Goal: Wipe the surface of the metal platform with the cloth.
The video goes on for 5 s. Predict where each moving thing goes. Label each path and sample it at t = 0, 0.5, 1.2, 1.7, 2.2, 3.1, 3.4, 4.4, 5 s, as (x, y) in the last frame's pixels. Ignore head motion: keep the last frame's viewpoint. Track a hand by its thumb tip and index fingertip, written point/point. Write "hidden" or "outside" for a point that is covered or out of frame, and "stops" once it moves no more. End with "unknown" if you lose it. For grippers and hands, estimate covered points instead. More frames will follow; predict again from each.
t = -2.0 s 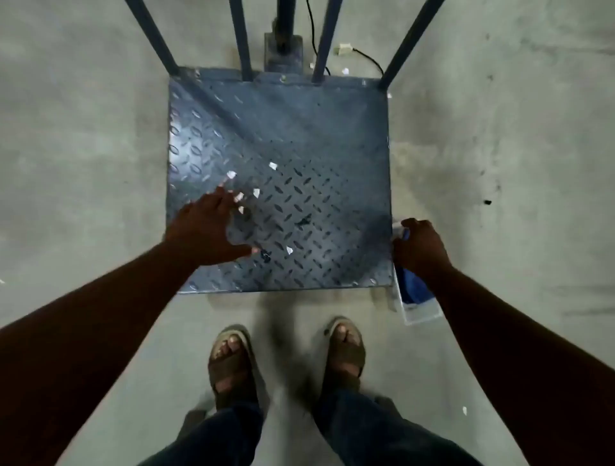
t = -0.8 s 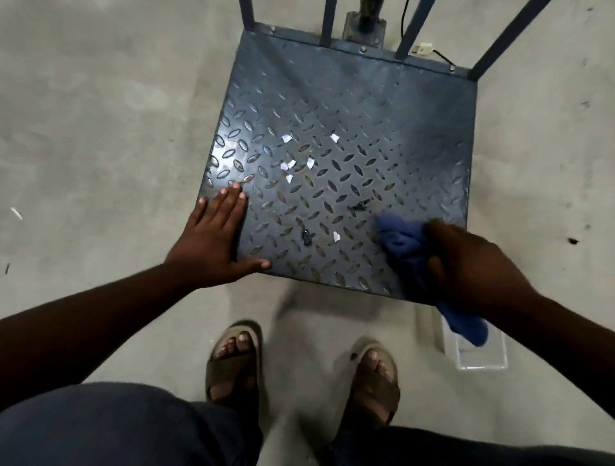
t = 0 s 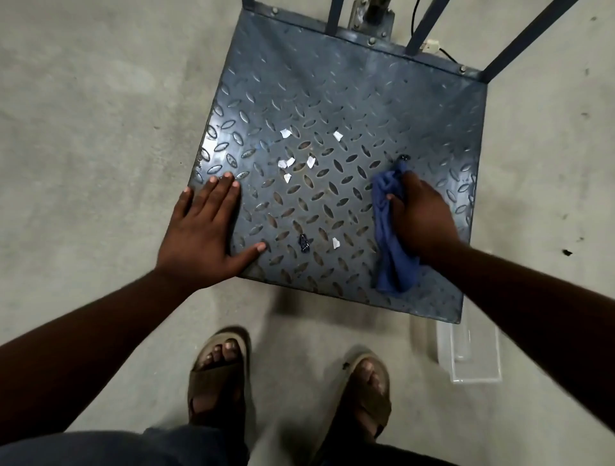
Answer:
blue cloth: (392, 231) (344, 265) (253, 259) (247, 251) (232, 247) (276, 239) (286, 236) (342, 223) (421, 205)
black debris scrap: (304, 243) (304, 243) (257, 237) (223, 233) hidden hidden hidden hidden hidden
white paper scrap: (335, 243) (326, 243) hidden hidden hidden (106, 256) stops
left hand: (262, 240)/(232, 178) (259, 275)/(230, 181) (254, 280)/(226, 177) (227, 278)/(220, 173) (211, 263)/(225, 169) (251, 227)/(222, 168) (254, 225)/(226, 168) (253, 225)/(222, 166) (255, 228)/(227, 167)
right hand: (393, 196)/(397, 171) (338, 248)/(356, 227) (264, 247)/(266, 230) (258, 241)/(254, 216) (254, 233)/(254, 210) (307, 211)/(304, 192) (304, 201)/(300, 196) (322, 231)/(343, 198) (398, 208)/(429, 180)

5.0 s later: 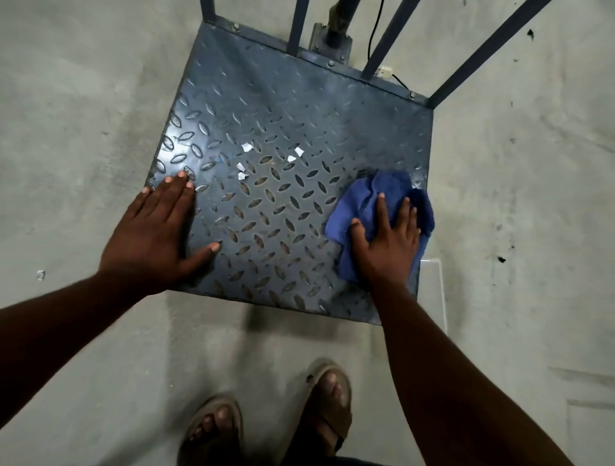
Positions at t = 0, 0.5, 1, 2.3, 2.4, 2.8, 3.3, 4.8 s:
blue cloth: (379, 221) (367, 224) (290, 219) (406, 194) (376, 197) (407, 205) (277, 225) (222, 155)
black debris scrap: (355, 175) (355, 175) (355, 175) (434, 159) hidden hidden hidden hidden
white paper scrap: (291, 159) (291, 159) (291, 159) (291, 159) (353, 148) (305, 144) stops
left hand: (217, 242)/(187, 180) (227, 237)/(198, 173) (233, 223)/(205, 162) (229, 221)/(200, 162) (229, 220)/(201, 161) (231, 219)/(203, 161) (224, 219)/(200, 162) (200, 213)/(181, 191)
right hand: (359, 223)/(386, 197) (349, 229)/(369, 205) (276, 231)/(280, 199) (393, 195)/(407, 179) (367, 201)/(377, 179) (386, 203)/(403, 184) (258, 240)/(262, 207) (203, 177)/(194, 152)

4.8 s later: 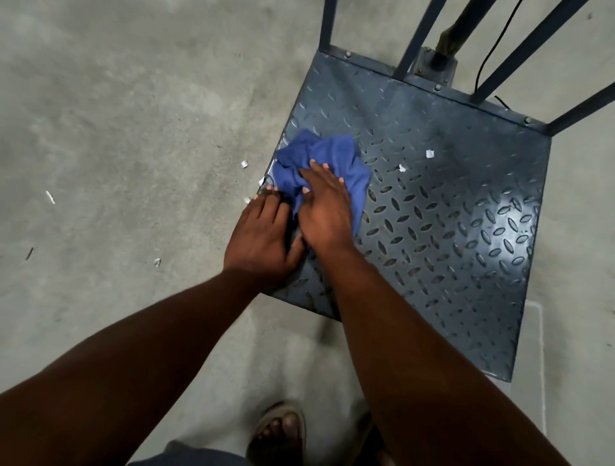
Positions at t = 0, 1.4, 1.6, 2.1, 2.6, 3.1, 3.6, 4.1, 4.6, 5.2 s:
blue cloth: (324, 176) (420, 220) (363, 213) (474, 226) (517, 209) (428, 152) (390, 113) (350, 100) (320, 145) (451, 218)
white paper scrap: (430, 154) (430, 154) (430, 154) (430, 154) (430, 154) (423, 98) (354, 73) (312, 94) (280, 109) (280, 109)
left hand: (299, 229)/(282, 206) (299, 229)/(292, 192) (299, 229)/(291, 192) (300, 230)/(290, 193) (304, 231)/(293, 192) (309, 236)/(294, 190) (307, 237)/(291, 191) (308, 238)/(291, 191) (303, 238)/(287, 193) (323, 230)/(307, 177)
right hand: (306, 196)/(299, 171) (405, 220)/(423, 203) (350, 226)/(357, 197) (458, 232)/(476, 212) (502, 207)/(521, 194) (411, 156)/(417, 135) (374, 119)/(379, 99) (339, 108)/(339, 89) (311, 162)/(314, 135) (425, 225)/(457, 204)

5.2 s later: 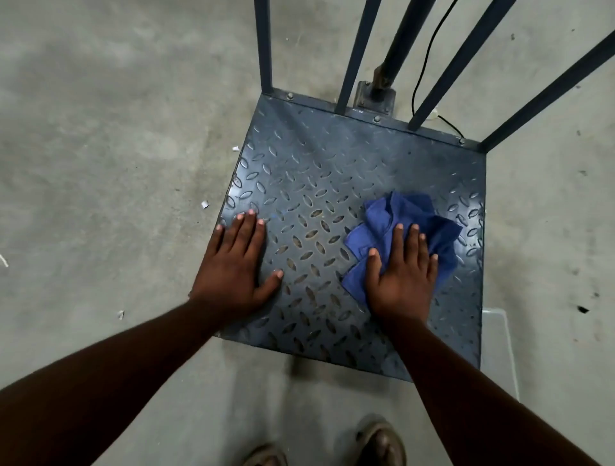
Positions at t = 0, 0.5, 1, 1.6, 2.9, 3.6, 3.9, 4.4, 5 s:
blue cloth: (401, 242) (325, 235) (324, 221) (296, 260) (369, 260) (380, 220) (455, 188) (343, 151) (314, 141)
left hand: (279, 268)/(258, 217) (278, 252)/(265, 210) (274, 246)/(265, 209) (256, 226)/(256, 207) (280, 259)/(256, 206) (311, 235)/(282, 204) (326, 240)/(294, 201) (319, 241)/(289, 204) (319, 246)/(289, 205)
right hand: (378, 251)/(405, 228) (301, 250)/(318, 218) (310, 243)/(319, 207) (272, 283)/(280, 251) (347, 275)/(372, 244) (359, 233)/(379, 207) (430, 185)/(462, 172) (324, 159)/(336, 140) (288, 148)/(301, 127)

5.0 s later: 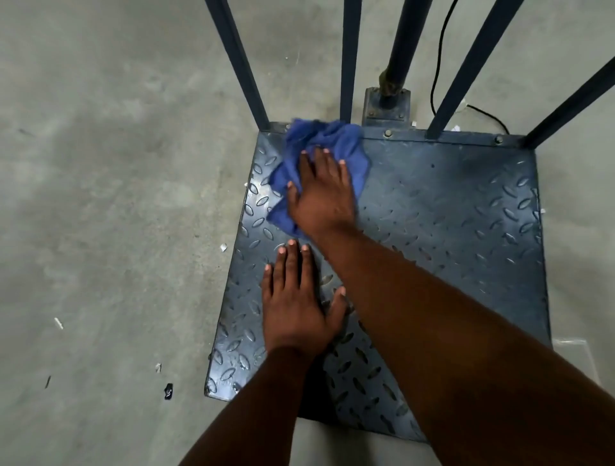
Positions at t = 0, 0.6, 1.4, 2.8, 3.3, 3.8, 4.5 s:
blue cloth: (319, 171) (303, 155) (325, 168) (499, 185) (514, 198) (507, 256) (514, 369)
right hand: (291, 185)/(304, 157) (292, 160)/(309, 138) (317, 176)/(332, 140) (488, 188)/(532, 170) (512, 188)/(520, 208) (516, 257)/(537, 228) (504, 365)/(546, 326)

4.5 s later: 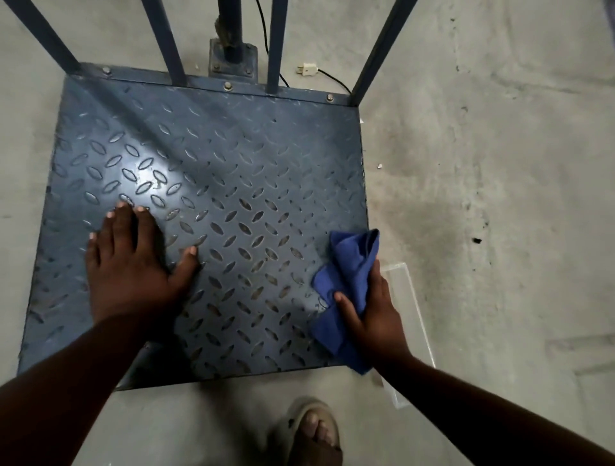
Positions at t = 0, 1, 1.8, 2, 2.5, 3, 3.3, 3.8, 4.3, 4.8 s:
blue cloth: (346, 293) (311, 310) (343, 322) (343, 315) (340, 286) (341, 244) (346, 314) (344, 248) (333, 132) (331, 154)
left hand: (188, 247)/(133, 209) (194, 248)/(148, 206) (192, 247)/(146, 208) (193, 248)/(149, 207) (193, 249)/(152, 210) (189, 247)/(149, 207) (194, 249)/(159, 209) (188, 248)/(151, 209) stops
right hand: (338, 291)/(368, 254) (299, 342)/(292, 284) (341, 322)/(364, 279) (342, 313)/(363, 270) (344, 283)/(365, 246) (343, 241)/(363, 208) (350, 307)/(370, 271) (348, 240)/(362, 211) (331, 128)/(357, 112) (325, 149)/(346, 123)

